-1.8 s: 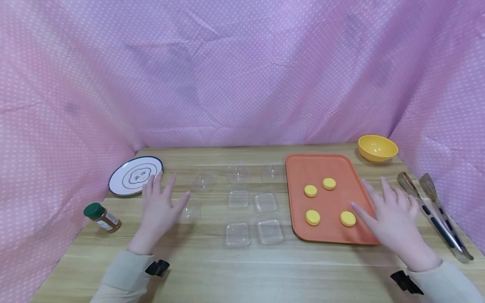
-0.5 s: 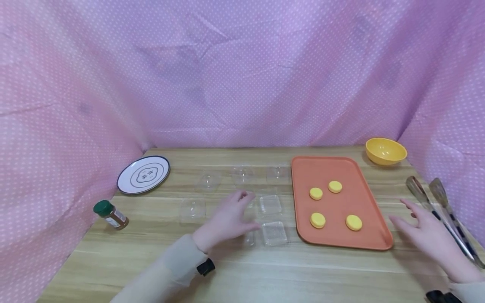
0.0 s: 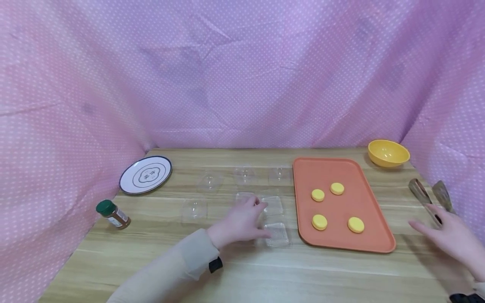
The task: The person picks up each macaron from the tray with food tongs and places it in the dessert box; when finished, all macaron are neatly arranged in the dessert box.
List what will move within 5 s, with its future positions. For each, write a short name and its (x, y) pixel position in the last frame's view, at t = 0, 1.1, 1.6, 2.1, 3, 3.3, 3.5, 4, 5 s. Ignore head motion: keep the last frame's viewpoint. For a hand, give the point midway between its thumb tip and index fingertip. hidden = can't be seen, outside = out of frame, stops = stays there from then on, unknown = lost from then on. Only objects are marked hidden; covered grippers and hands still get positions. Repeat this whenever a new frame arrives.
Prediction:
metal food tongs: (443, 215) hidden hidden (435, 219) (411, 208) (403, 204) (392, 206) (381, 219) (370, 229)
left hand: (269, 222) (275, 236) stops

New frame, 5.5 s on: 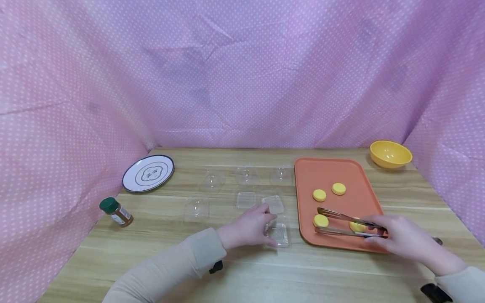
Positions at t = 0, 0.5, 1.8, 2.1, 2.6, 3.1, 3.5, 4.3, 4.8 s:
metal food tongs: (370, 229) (369, 230) (366, 229) (365, 229) (366, 228) (365, 226) (361, 224) (343, 222) (331, 225)
yellow macaron: (321, 221) (321, 221) (318, 222) (318, 222) (318, 221) (316, 218) (312, 216) (294, 219) (284, 224)
right hand: (363, 233) (364, 234) (362, 233) (361, 233) (362, 232) (361, 231) (356, 230) (336, 228) (324, 230)

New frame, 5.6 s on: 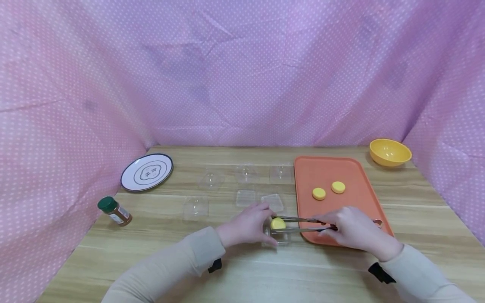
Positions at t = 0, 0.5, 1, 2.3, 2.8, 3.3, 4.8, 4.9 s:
metal food tongs: (322, 225) (322, 225) (327, 225) (340, 222) (340, 223) (341, 223) (363, 200) (363, 200)
left hand: (276, 234) (276, 234) (276, 234) (269, 200) stops
right hand: (315, 231) (315, 230) (319, 230) (332, 228) (332, 229) (332, 229) (354, 202) (354, 202)

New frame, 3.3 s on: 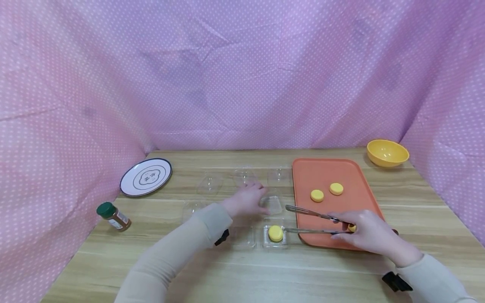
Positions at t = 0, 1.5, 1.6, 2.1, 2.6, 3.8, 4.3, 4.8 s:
metal food tongs: (338, 225) (360, 201) (360, 201) (361, 203) (360, 204) (357, 205) (353, 203) (342, 202)
yellow macaron: (317, 195) (317, 195) (317, 195) (317, 195) (317, 196) (312, 197) (307, 194) (297, 195)
right hand: (329, 231) (351, 204) (351, 204) (351, 206) (351, 209) (349, 209) (345, 208) (336, 206)

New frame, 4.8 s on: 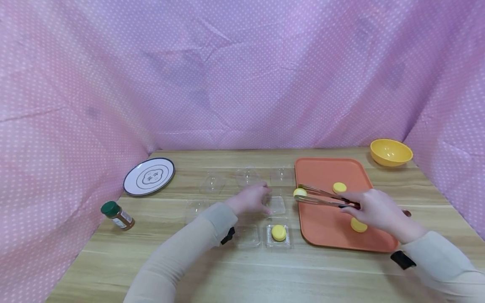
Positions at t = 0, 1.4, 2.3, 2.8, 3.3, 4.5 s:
metal food tongs: (346, 202) (318, 203) (322, 203) stops
yellow macaron: (300, 194) (277, 201) stops
left hand: (271, 203) (273, 204) (274, 203) (273, 203) (264, 196) (243, 198)
right hand: (340, 206) (313, 208) (315, 206) (316, 208) stops

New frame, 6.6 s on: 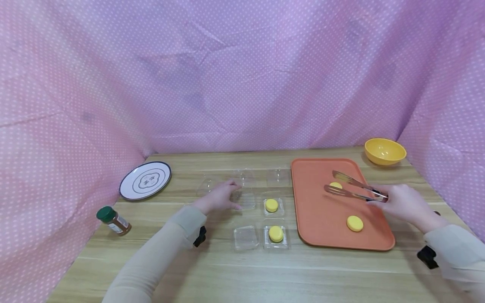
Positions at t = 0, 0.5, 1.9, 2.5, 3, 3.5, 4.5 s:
metal food tongs: (374, 194) (375, 196) (375, 196) (367, 194) (354, 193) (333, 190) (292, 192)
yellow macaron: (336, 188) (335, 187) (331, 187) (323, 184) (309, 184) (289, 182) (254, 192)
right hand: (369, 197) (369, 199) (369, 200) (361, 197) (347, 195) (325, 193) (287, 194)

